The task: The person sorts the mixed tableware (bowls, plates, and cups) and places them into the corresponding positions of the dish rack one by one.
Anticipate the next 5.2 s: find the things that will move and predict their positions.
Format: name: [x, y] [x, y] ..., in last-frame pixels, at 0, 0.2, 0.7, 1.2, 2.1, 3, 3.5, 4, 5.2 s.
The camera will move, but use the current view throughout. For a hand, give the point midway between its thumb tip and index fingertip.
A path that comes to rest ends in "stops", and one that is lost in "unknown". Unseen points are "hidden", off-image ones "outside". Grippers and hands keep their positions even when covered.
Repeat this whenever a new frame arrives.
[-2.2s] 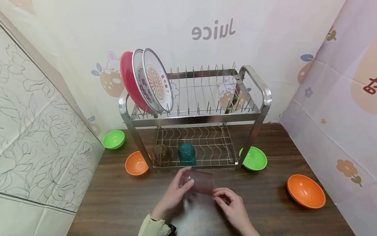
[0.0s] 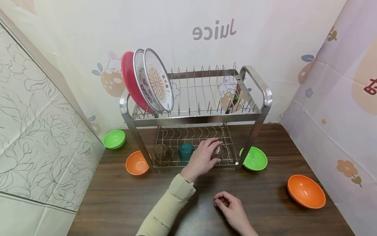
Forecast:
left hand: [227, 151] [228, 152] [229, 152] [228, 150] [221, 153] [183, 179] [179, 183] [177, 182] [177, 180]
right hand: [221, 201] [221, 201] [221, 201] [220, 201] [221, 201] [224, 200] [227, 197] [250, 183] [264, 169]

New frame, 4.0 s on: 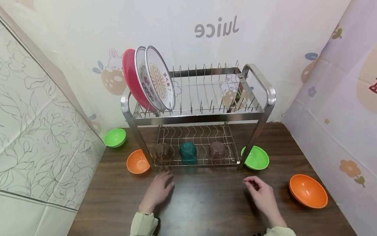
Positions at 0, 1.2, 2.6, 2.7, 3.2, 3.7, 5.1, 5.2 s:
green plastic bowl: [256, 158] [256, 158] [261, 160] [261, 160] [260, 168] [256, 177] [209, 196] [207, 198]
left hand: [178, 181] [178, 179] [178, 180] [178, 180] [179, 180] [179, 181] [197, 186] [199, 188]
right hand: [252, 183] [266, 168] [267, 174] [267, 174] [267, 180] [265, 187] [224, 203] [223, 204]

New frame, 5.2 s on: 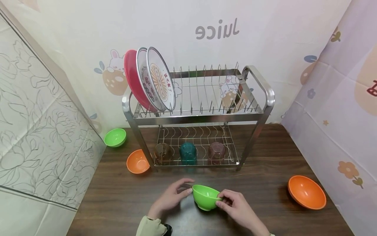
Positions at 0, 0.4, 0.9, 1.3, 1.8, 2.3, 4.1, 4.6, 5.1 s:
green plastic bowl: [206, 197] [207, 197] [207, 197] [207, 189] [199, 159] [193, 137] hidden [176, 121] [174, 124]
left hand: [199, 188] [203, 195] [205, 196] [204, 190] [197, 165] [192, 142] unknown
right hand: [222, 204] [224, 201] [226, 195] [232, 183] [233, 186] [232, 186] [227, 189] stops

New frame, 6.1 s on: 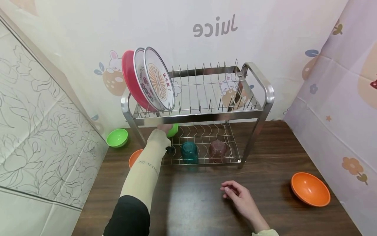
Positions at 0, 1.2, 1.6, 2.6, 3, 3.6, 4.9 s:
right hand: [230, 187] [229, 189] [229, 190] [235, 185] [250, 178] [282, 177] [299, 190]

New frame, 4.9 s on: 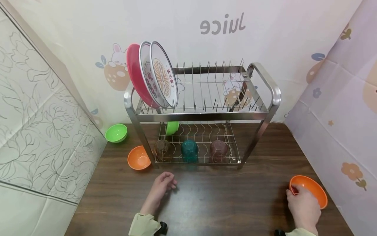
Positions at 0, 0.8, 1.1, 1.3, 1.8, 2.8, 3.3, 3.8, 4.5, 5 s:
orange plastic bowl: [309, 191] [288, 183] [277, 181] [271, 179] [255, 179] [210, 185] [208, 186] [207, 188] [201, 185] [196, 178]
left hand: [179, 178] [180, 179] [180, 179] [180, 179] [181, 179] [193, 179] [203, 187] [209, 199] [205, 193] [199, 183]
right hand: [298, 192] [282, 190] [276, 191] [270, 191] [257, 194] [218, 202] [218, 200] [218, 197] [224, 188] [225, 191]

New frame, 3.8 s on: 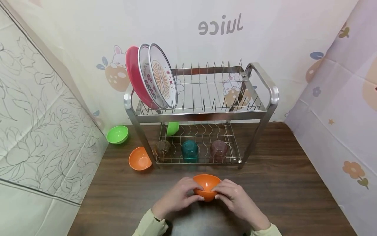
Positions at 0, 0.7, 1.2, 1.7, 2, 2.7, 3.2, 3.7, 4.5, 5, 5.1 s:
orange plastic bowl: [207, 187] [201, 185] [195, 178] [188, 163] [185, 154] [183, 130] [186, 119] [189, 118] [188, 123] stops
left hand: [209, 198] [205, 192] [199, 182] [190, 168] [187, 159] [187, 129] [186, 114] [196, 111] [196, 116] unknown
right hand: [218, 196] [224, 188] [226, 190] stops

